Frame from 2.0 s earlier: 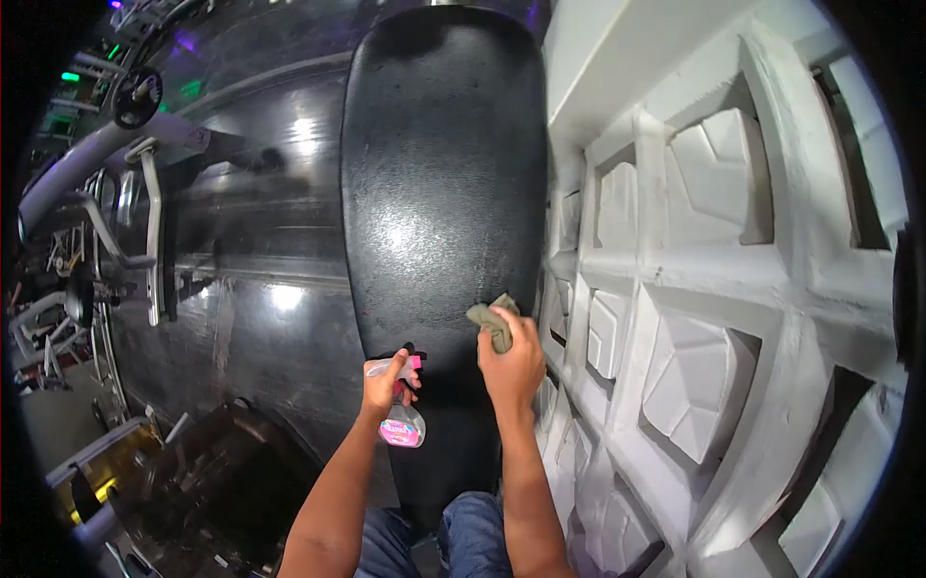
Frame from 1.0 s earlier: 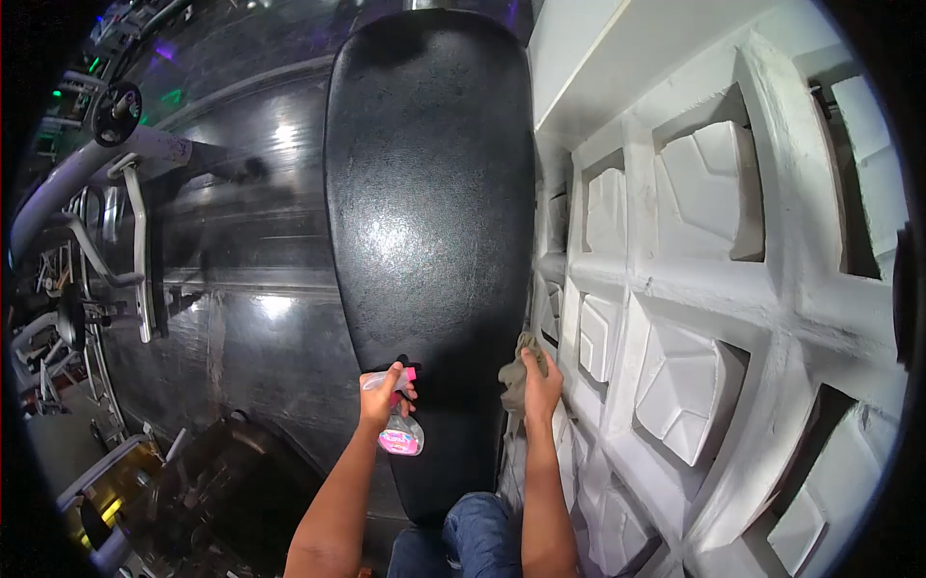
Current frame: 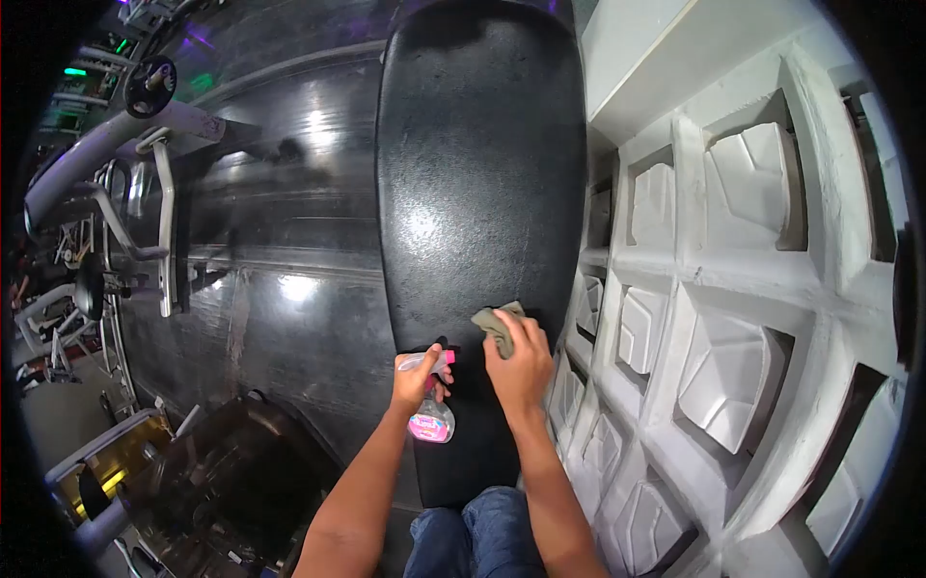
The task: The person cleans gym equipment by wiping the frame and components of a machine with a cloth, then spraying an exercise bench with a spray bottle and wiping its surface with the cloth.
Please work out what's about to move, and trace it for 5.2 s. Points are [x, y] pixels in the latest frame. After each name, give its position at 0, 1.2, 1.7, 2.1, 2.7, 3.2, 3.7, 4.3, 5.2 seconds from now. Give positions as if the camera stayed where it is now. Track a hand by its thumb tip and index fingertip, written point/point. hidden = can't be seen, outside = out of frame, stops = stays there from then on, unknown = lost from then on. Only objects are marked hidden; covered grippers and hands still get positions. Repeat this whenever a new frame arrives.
clear spray bottle with pink nozzle and label: [430, 405] [443, 447] [436, 447] [434, 450] [434, 451] [437, 452] [437, 457] [434, 450] [439, 469]
olive-green cleaning cloth: [498, 325] [495, 331] [436, 369] [420, 329] [385, 318] [417, 328] [405, 390] [513, 385] [495, 382]
left hand: [436, 340]/[445, 365] [441, 389]/[458, 403] [445, 389]/[454, 408] [445, 393]/[455, 408] [445, 395]/[454, 410] [448, 400]/[451, 407] [444, 396]/[449, 397] [447, 393]/[455, 408] [452, 423]/[456, 430]
right hand: [498, 334]/[505, 312] [487, 342]/[488, 321] [441, 371]/[436, 352] [424, 345]/[418, 323] [392, 327]/[387, 309] [389, 332]/[391, 326] [409, 388]/[408, 378] [508, 387]/[513, 369] [491, 394]/[487, 376]

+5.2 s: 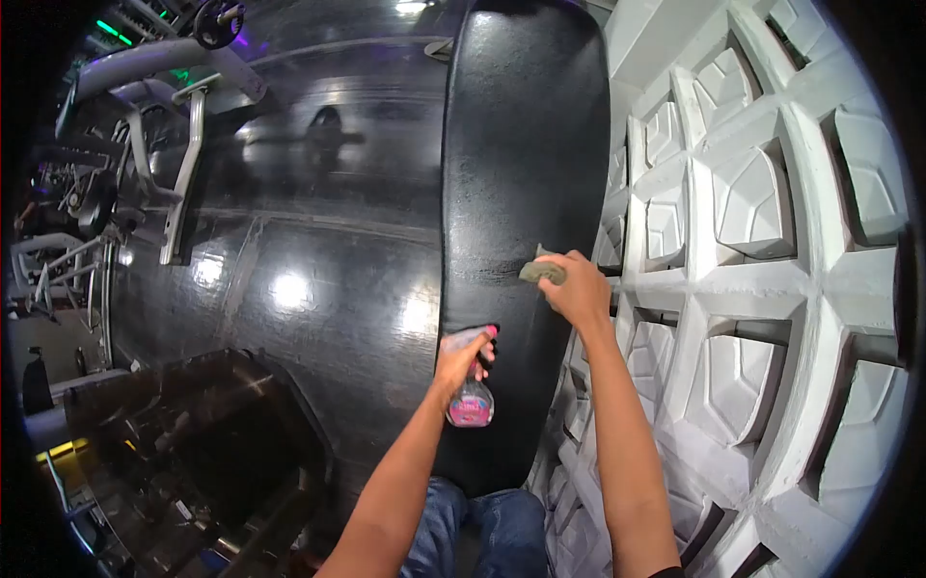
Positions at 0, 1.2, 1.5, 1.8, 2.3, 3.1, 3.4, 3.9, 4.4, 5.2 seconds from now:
clear spray bottle with pink nozzle and label: [469, 390] [471, 402] [470, 402] [471, 402] [472, 402] [378, 410] [373, 416] [350, 419] [417, 440] [451, 455]
olive-green cleaning cloth: [543, 269] [526, 311] [575, 308] [561, 373] [560, 322] [459, 308] [439, 292] [433, 384] [479, 329] [494, 390]
left hand: [491, 326]/[491, 342] [470, 335]/[484, 359] [470, 335]/[483, 361] [471, 336]/[483, 362] [473, 341]/[485, 365] [401, 400]/[395, 399] [392, 405]/[388, 405] [368, 407]/[363, 405] [437, 430]/[432, 431] [487, 412]/[484, 427]
right hand: [538, 281]/[533, 263] [526, 320]/[530, 298] [581, 290]/[588, 287] [578, 345]/[576, 346] [560, 315]/[574, 305] [462, 325]/[462, 299] [444, 306]/[439, 283] [437, 390]/[440, 376] [481, 340]/[482, 320] [496, 399]/[496, 377]

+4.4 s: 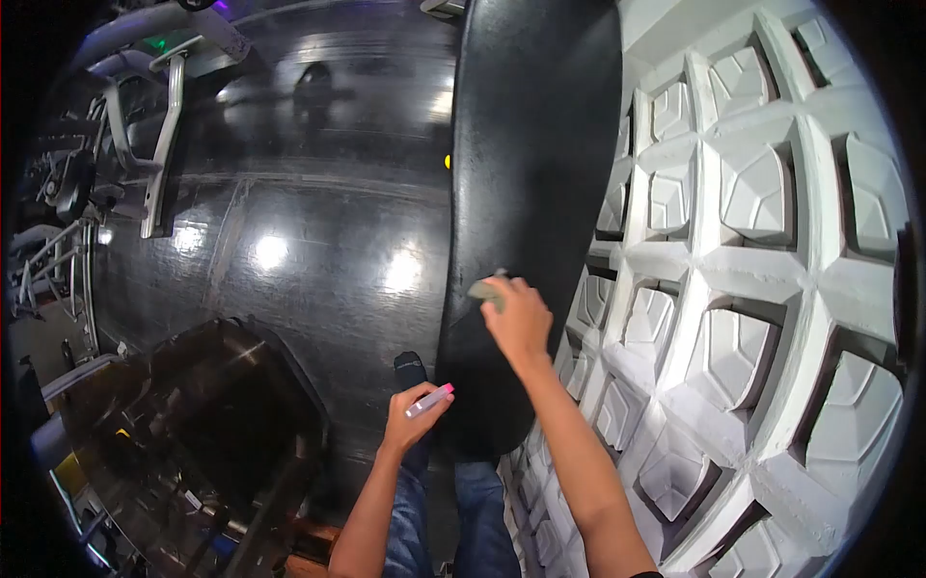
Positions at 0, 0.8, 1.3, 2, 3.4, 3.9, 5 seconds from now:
clear spray bottle with pink nozzle and label: [428, 403] [458, 416] [459, 415] [458, 415] [402, 467] [390, 486] [366, 489]
olive-green cleaning cloth: [489, 290] [501, 351] [560, 336] [560, 340] [479, 355] [456, 331] [463, 415]
left hand: [449, 393]/[442, 393] [492, 372]/[488, 386] [491, 372]/[488, 388] [491, 374]/[487, 389] [418, 456]/[414, 455] [405, 473]/[403, 470] [379, 481]/[377, 478]
right hand: [492, 302]/[492, 282] [502, 359]/[503, 338] [563, 331]/[572, 316] [563, 332]/[574, 321] [477, 367]/[479, 349] [461, 344]/[454, 328] [467, 427]/[463, 411]

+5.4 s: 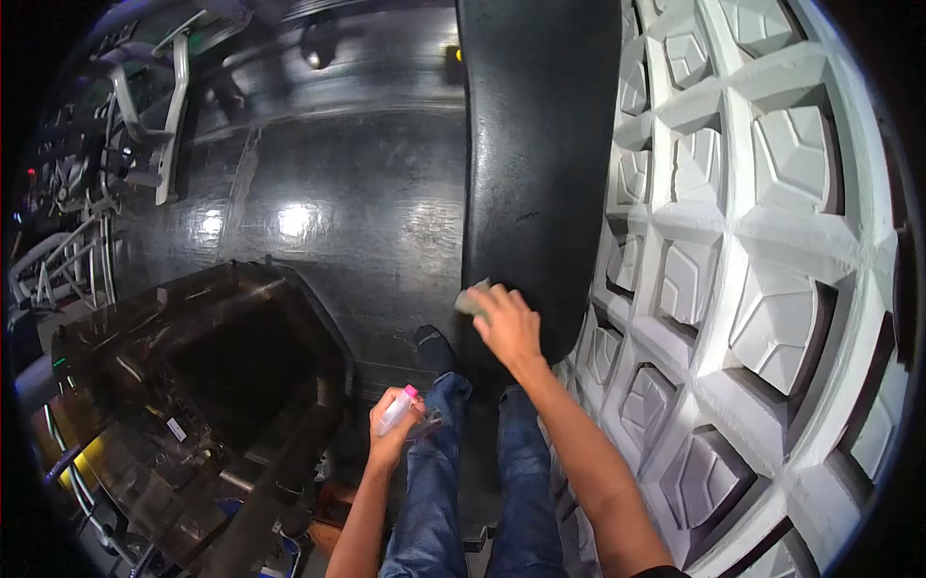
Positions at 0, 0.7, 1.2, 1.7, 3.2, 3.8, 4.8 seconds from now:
clear spray bottle with pink nozzle and label: [402, 412] [455, 391] [484, 378] [487, 379] [423, 404] [388, 421] [416, 436]
olive-green cleaning cloth: [475, 299] [499, 315] [587, 279] [582, 330] [553, 339] [481, 378] [505, 378]
left hand: [421, 403]/[416, 400] [477, 383]/[469, 382] [507, 372]/[500, 372] [506, 374]/[503, 368] [448, 393]/[440, 394] [410, 405]/[404, 409] [437, 424]/[430, 428]
right hand: [481, 317]/[477, 290] [507, 328]/[506, 302] [587, 274]/[597, 262] [591, 308]/[596, 304] [545, 342]/[562, 331] [483, 388]/[485, 368] [537, 366]/[527, 358]

